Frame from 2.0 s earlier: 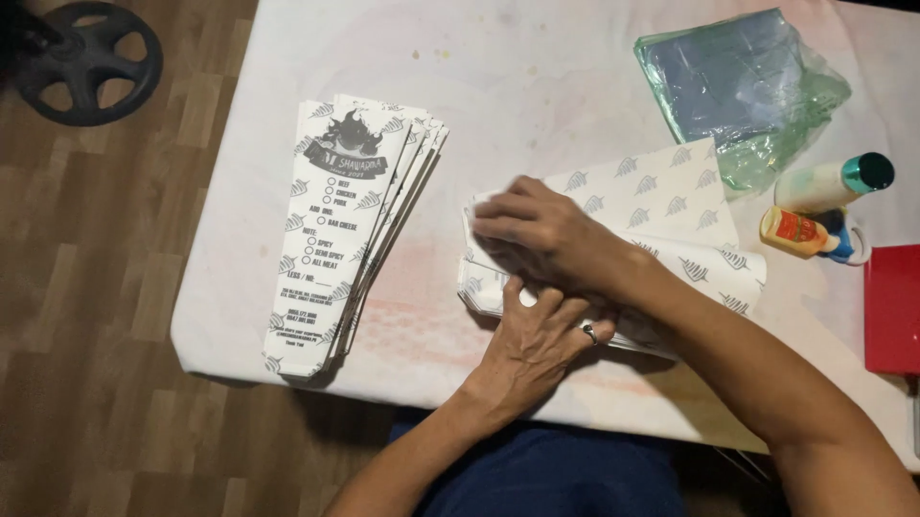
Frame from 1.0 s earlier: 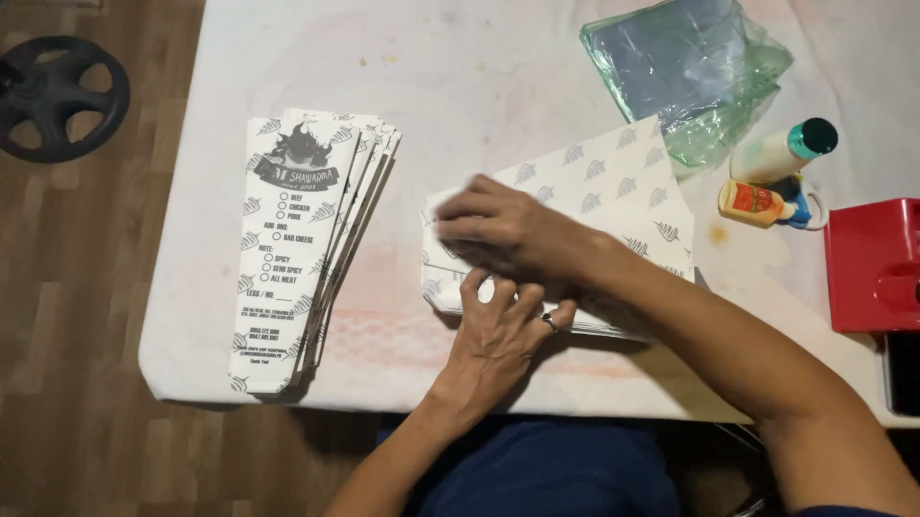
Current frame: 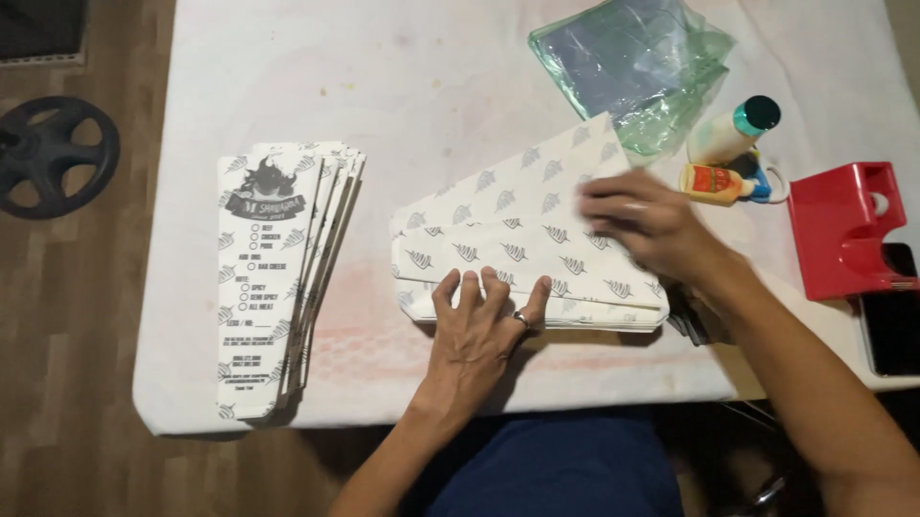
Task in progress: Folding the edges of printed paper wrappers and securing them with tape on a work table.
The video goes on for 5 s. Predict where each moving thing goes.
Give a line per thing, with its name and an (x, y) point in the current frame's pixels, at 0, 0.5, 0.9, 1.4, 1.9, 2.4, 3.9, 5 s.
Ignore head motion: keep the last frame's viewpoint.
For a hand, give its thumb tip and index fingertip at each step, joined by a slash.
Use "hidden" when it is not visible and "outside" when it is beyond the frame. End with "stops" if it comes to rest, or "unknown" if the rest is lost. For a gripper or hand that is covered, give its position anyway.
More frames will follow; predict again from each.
printed paper wrapper: (532, 266) (537, 263) (476, 189) (263, 272) (261, 263) (260, 280) stops
printed paper wrapper: (525, 187) (525, 187) (525, 187) (525, 187) (524, 235) (530, 234) (527, 229) (525, 226)
left hand: (526, 326)/(542, 283) (498, 291)/(508, 285) (399, 217)/(400, 191) (316, 302)/(233, 290) (317, 315)/(240, 282) (449, 308)/(446, 283) (453, 303)/(450, 288) (457, 299)/(453, 288)
right hand: (591, 224)/(580, 210) (692, 231)/(690, 215) (691, 230)/(692, 215) (682, 230)/(696, 211) (562, 311)/(565, 296) (554, 314)/(560, 301) (564, 303)/(561, 298) (560, 302)/(558, 295)

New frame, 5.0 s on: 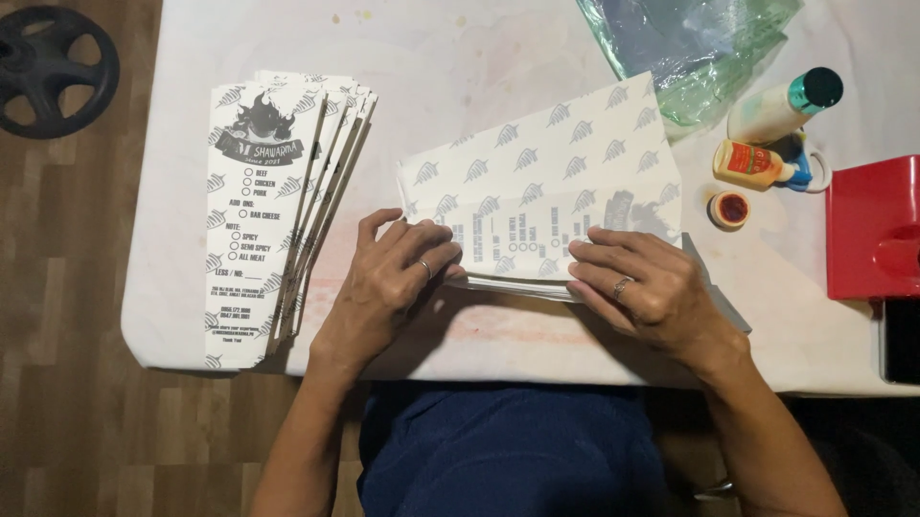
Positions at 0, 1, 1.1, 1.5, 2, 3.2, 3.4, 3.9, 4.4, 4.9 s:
left hand: (461, 265)/(458, 252) (462, 262)/(457, 244) (462, 262)/(457, 244) (460, 256)/(454, 252) (458, 254)/(448, 256) (438, 253)/(425, 263) (441, 251)/(423, 262) (440, 249)/(423, 257) (467, 271)/(471, 264) (479, 305)/(494, 267)
right hand: (571, 279)/(570, 272) (566, 288)/(571, 277) (566, 284)/(569, 278) (563, 283)/(569, 272) (567, 272)/(569, 270) (508, 264)/(511, 263) (507, 261)/(509, 256) (511, 262)/(512, 255) (519, 264)/(531, 260) (546, 268)/(547, 260)

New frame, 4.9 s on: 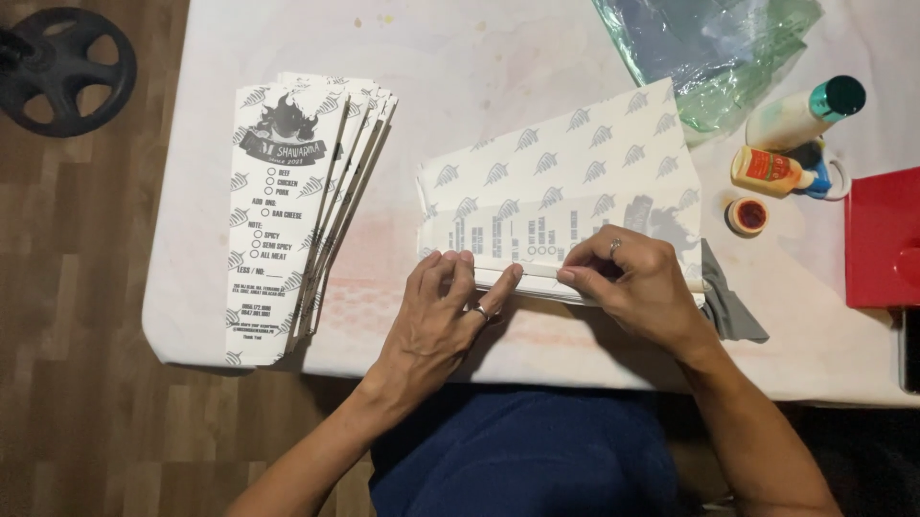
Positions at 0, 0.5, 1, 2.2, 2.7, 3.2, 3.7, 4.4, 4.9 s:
small round orange cap: (746, 215) (746, 215) (746, 215) (742, 214) (688, 290) (698, 286) (511, 264) (490, 267) (455, 262)
left hand: (495, 306)/(512, 268) (508, 329)/(553, 275) (512, 336)/(566, 272) (487, 301)/(570, 268) (475, 297)/(566, 269) (482, 300)/(567, 267) (539, 332)/(485, 261) (528, 311)/(499, 260) (483, 263)/(476, 246)
right hand: (564, 270)/(564, 262) (597, 279)/(608, 275) (607, 280)/(613, 270) (731, 216)/(750, 215) (674, 314)/(685, 292) (690, 306)/(694, 289) (497, 282)/(499, 246) (543, 294)/(558, 274) (570, 287)/(572, 278)

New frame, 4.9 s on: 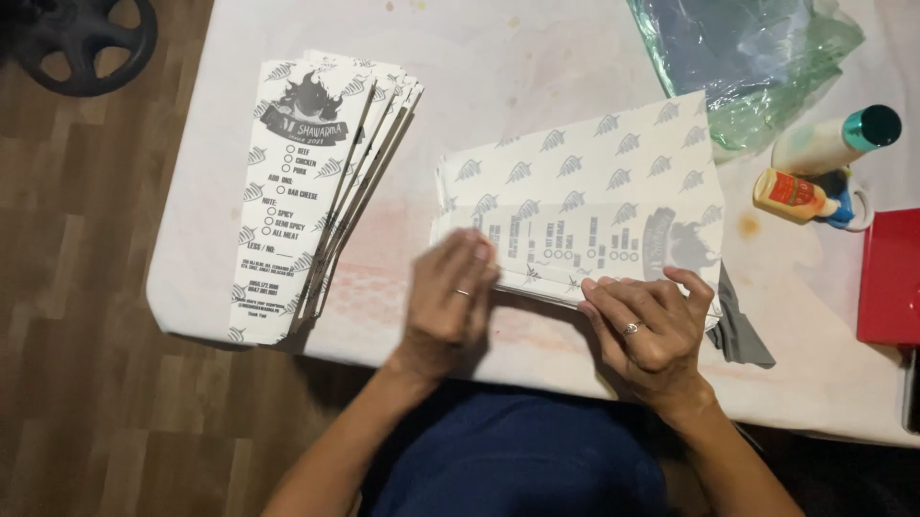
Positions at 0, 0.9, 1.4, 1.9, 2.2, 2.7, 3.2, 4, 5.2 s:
printed paper wrapper: (582, 208) (590, 203) (586, 189) (580, 201) (577, 203) (585, 234) (592, 234) (598, 242) (591, 244)
small round orange cap: (468, 260) (409, 245) (399, 241) stops
left hand: (500, 264)/(494, 246) (417, 252)/(416, 231) (549, 309)/(552, 287) (570, 304)/(552, 255) (566, 303)/(550, 252) (568, 303)/(549, 259) (505, 237)/(510, 232) (507, 245)/(513, 239) (539, 281)/(552, 245)
right hand: (585, 296)/(588, 287) (590, 277)/(593, 282) (580, 260)/(586, 267) (590, 104)/(587, 99) (600, 114)/(608, 115) (564, 263)/(574, 263) (570, 257)/(577, 260) (659, 289)/(662, 293) (662, 320)/(637, 286)

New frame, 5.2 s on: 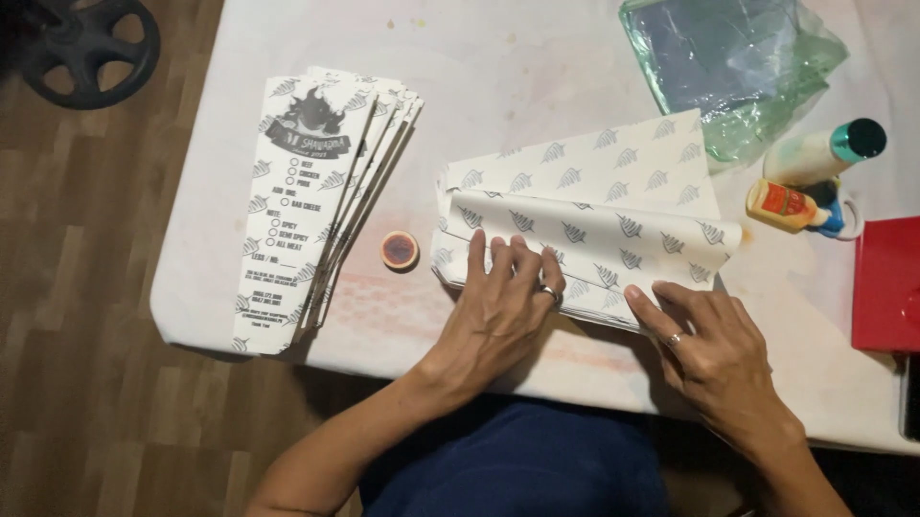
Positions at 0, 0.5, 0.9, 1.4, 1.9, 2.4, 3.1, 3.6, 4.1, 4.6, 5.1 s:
small round orange cap: (400, 250) (400, 250) (400, 237) (439, 201) (694, 226) (456, 200) (690, 305) (711, 290) (730, 278) (746, 267) (751, 268)
left hand: (537, 287)/(549, 253) (526, 311)/(524, 315) (559, 321)/(552, 319) (557, 345)/(568, 298) (557, 357)/(585, 276) (556, 342)/(575, 284) (559, 341)/(588, 273) (554, 338)/(581, 278) (528, 283)/(565, 250) (531, 259)/(527, 285) (542, 258)/(581, 253)
right hand: (657, 326)/(632, 292) (488, 274)/(490, 256) (399, 258)/(393, 243) (437, 208)/(429, 207) (693, 256)/(688, 225) (454, 218)/(441, 198) (674, 328)/(677, 301) (484, 221)/(471, 204) (737, 247)/(744, 226) (743, 267)/(750, 250) (742, 270)/(751, 250)

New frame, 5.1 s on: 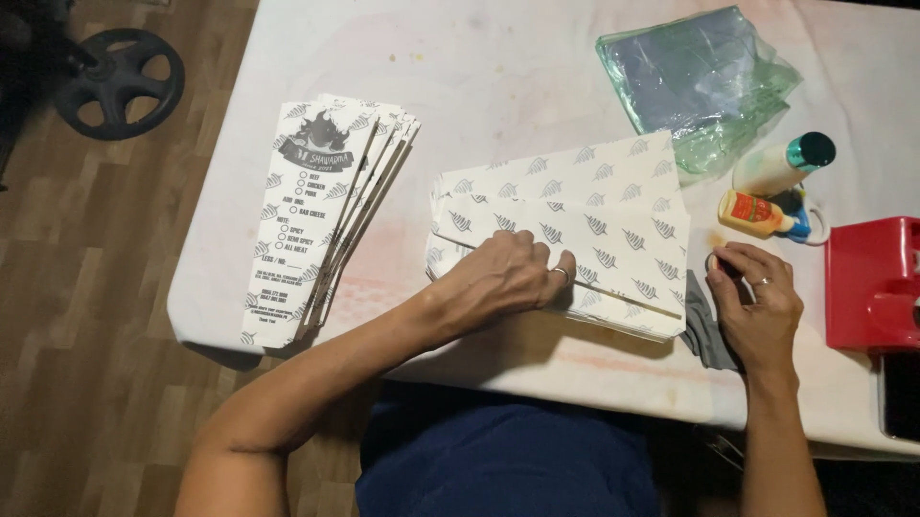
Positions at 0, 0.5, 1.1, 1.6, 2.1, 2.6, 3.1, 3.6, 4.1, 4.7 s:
printed paper wrapper: (563, 254) (307, 209) (312, 213) (312, 205) stops
printed paper wrapper: (575, 175) (575, 175) (575, 175) (561, 222) stops
left hand: (525, 255)/(561, 251) (242, 237)/(266, 221) (336, 275)/(287, 224) (464, 271)/(461, 255) (510, 286)/(513, 274) (510, 285)/(513, 274) (516, 286)/(516, 274) (520, 287)/(515, 275) (524, 279)/(517, 274) (517, 274)/(512, 272)
right hand: (714, 268)/(721, 249) (716, 267)/(730, 245) (600, 295)/(592, 284) (556, 296)/(564, 287) (560, 296)/(566, 288) (556, 295)/(566, 288) (552, 298)/(566, 288) (554, 291)/(566, 286) (560, 286)/(565, 288) (531, 283)/(530, 282)

